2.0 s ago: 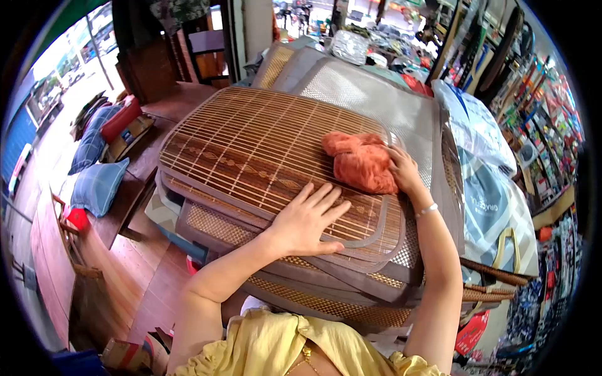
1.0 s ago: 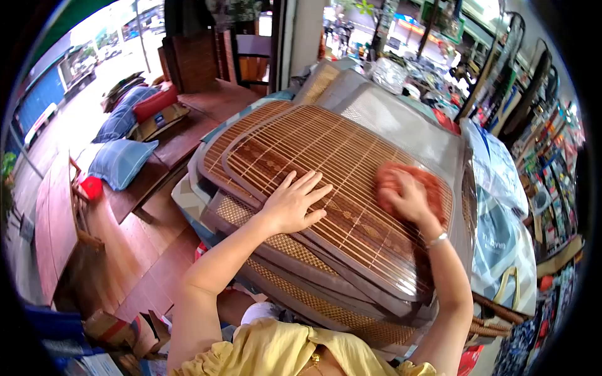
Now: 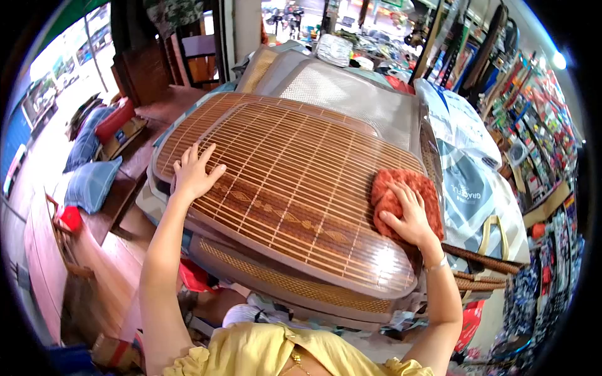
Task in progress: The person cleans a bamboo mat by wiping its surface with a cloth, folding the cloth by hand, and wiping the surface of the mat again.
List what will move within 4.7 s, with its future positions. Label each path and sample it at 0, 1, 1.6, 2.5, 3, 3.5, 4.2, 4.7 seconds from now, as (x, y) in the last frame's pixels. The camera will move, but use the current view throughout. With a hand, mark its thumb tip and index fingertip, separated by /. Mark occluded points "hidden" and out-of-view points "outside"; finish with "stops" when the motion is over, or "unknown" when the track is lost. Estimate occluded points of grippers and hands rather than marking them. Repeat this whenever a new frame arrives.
rust-red plush cloth: (405, 204) (299, 149) (321, 127) (380, 160) (345, 168) (334, 186) (400, 201) (399, 204)
brown slatted bamboo mat: (301, 188) (328, 201) stops
left hand: (223, 169)/(211, 146) (256, 128)/(259, 118) (249, 124)/(248, 104) (250, 120)/(250, 105) (247, 121)/(250, 109) stops
right hand: (380, 215)/(389, 184) (267, 154)/(282, 132) (289, 122)/(308, 116) (351, 150)/(369, 140) (317, 176)/(329, 152) (301, 205)/(312, 174) (375, 202)/(393, 177) (377, 213)/(393, 185)

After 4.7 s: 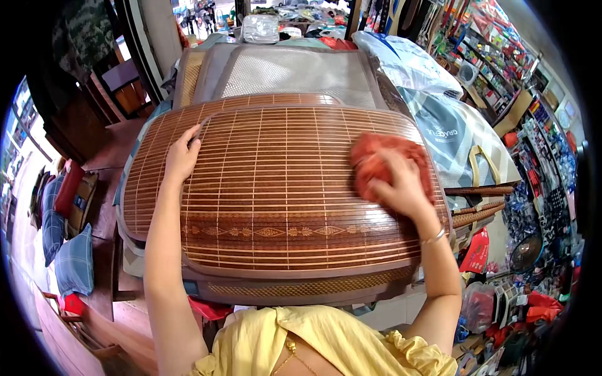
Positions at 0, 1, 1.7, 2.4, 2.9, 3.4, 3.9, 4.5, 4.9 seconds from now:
rust-red plush cloth: (390, 169) (376, 126) (300, 114) (215, 132) (207, 191) (373, 135) (296, 214) (308, 236) (387, 188)
left hand: (197, 140)/(197, 125) (203, 142)/(200, 126) (202, 141)/(202, 126) (187, 138)/(181, 110) (193, 135)/(197, 121) (197, 136)/(198, 128) stops
right hand: (371, 185)/(377, 151) (356, 133)/(364, 109) (283, 128)/(286, 106) (215, 138)/(214, 123) (225, 209)/(192, 190) (371, 142)/(379, 127) (306, 221)/(298, 181) (312, 258)/(303, 215) (409, 192)/(416, 165)

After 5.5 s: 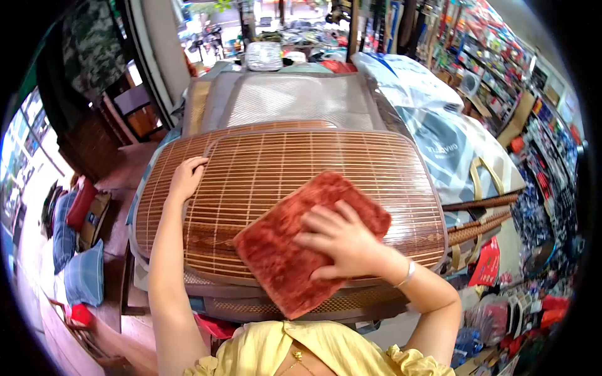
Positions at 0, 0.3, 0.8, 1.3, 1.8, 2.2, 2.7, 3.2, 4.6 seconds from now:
rust-red plush cloth: (310, 242) (374, 161) (247, 245) (285, 177) (284, 189) (275, 188) (213, 171) (283, 182) (250, 242)
left hand: (200, 166)/(204, 160) (200, 166)/(204, 159) (200, 167)/(203, 161) (200, 166)/(202, 160) (200, 167)/(202, 158) (318, 206)/(320, 175) (239, 157)/(228, 143) (302, 163)/(293, 140) (260, 239)/(258, 200)
right hand: (315, 275)/(300, 237) (366, 172)/(373, 150) (257, 265)/(233, 229) (290, 191)/(281, 165) (314, 154)/(315, 136) (329, 136)/(330, 128) (333, 144)/(336, 133) (339, 138)/(337, 134) (339, 135)/(338, 130)

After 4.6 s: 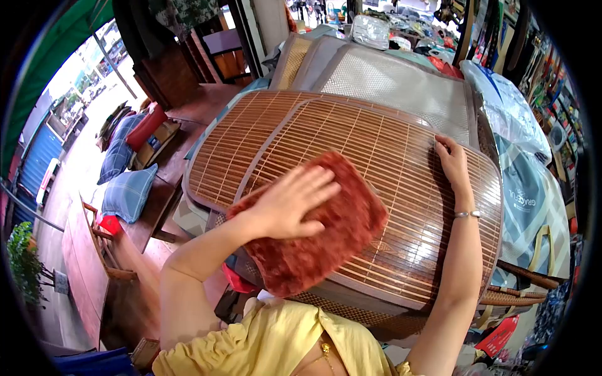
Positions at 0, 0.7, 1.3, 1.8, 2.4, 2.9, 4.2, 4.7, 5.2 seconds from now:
rust-red plush cloth: (309, 224) (331, 237) (351, 248) (274, 198) (383, 230) (359, 150) (423, 242) (374, 168) (393, 275)
right hand: (436, 142)/(436, 137) (436, 143)/(436, 136) (436, 142)/(436, 134) (480, 223)/(488, 201) (470, 222)/(476, 205) (477, 219)/(486, 201) (508, 220)/(500, 205) (496, 214)/(492, 203) (495, 214)/(490, 203)

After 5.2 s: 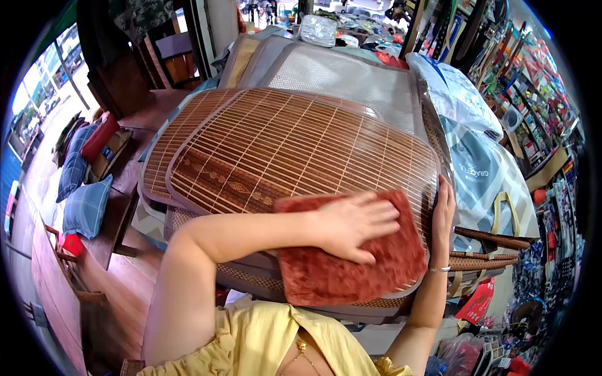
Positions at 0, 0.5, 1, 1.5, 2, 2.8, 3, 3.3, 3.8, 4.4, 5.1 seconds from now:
rust-red plush cloth: (352, 248) (225, 173) (357, 266) (229, 192) (303, 229) (231, 180) (286, 207) (296, 196) (250, 155) (244, 146) (275, 186)
left hand: (370, 258)/(396, 222) (229, 149)/(219, 126) (381, 282)/(405, 242) (227, 169)/(218, 140) (323, 229)/(328, 185) (236, 156)/(224, 131) (310, 189)/(307, 150) (315, 174)/(313, 140) (242, 124)/(231, 103) (259, 184)/(281, 159) (240, 166)/(234, 126)

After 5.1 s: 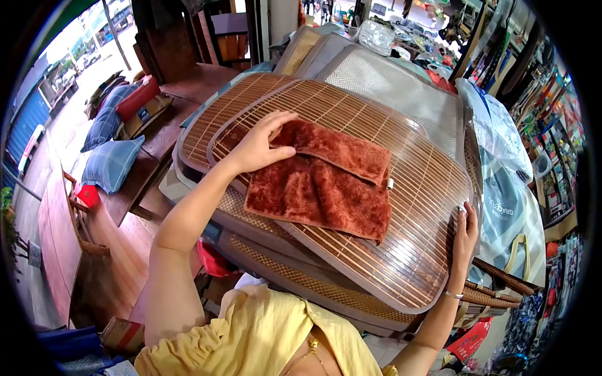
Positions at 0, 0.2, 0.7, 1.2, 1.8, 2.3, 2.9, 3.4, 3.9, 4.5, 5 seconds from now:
rust-red plush cloth: (322, 180) (321, 180) (319, 173) (320, 182) (319, 181) (323, 163) (328, 163) (318, 189) (315, 198) (312, 200) (311, 201)
left hand: (291, 153)/(293, 112) (282, 152)/(292, 119) (286, 117)/(283, 107) (271, 172)/(278, 157) (243, 204)/(255, 192) (268, 143)/(271, 117) (340, 189)/(353, 144) (294, 229)/(306, 221) (298, 252)/(304, 227) (242, 179)/(259, 168) (266, 153)/(268, 132)
right hand: (463, 212)/(466, 203) (458, 202)/(468, 187) (390, 150)/(390, 138) (399, 196)/(391, 182) (390, 234)/(391, 226) (385, 154)/(393, 153) (383, 161)/(390, 158) (366, 192)/(363, 172) (365, 202)/(365, 186) (364, 210)/(361, 199) (372, 179)/(385, 161)

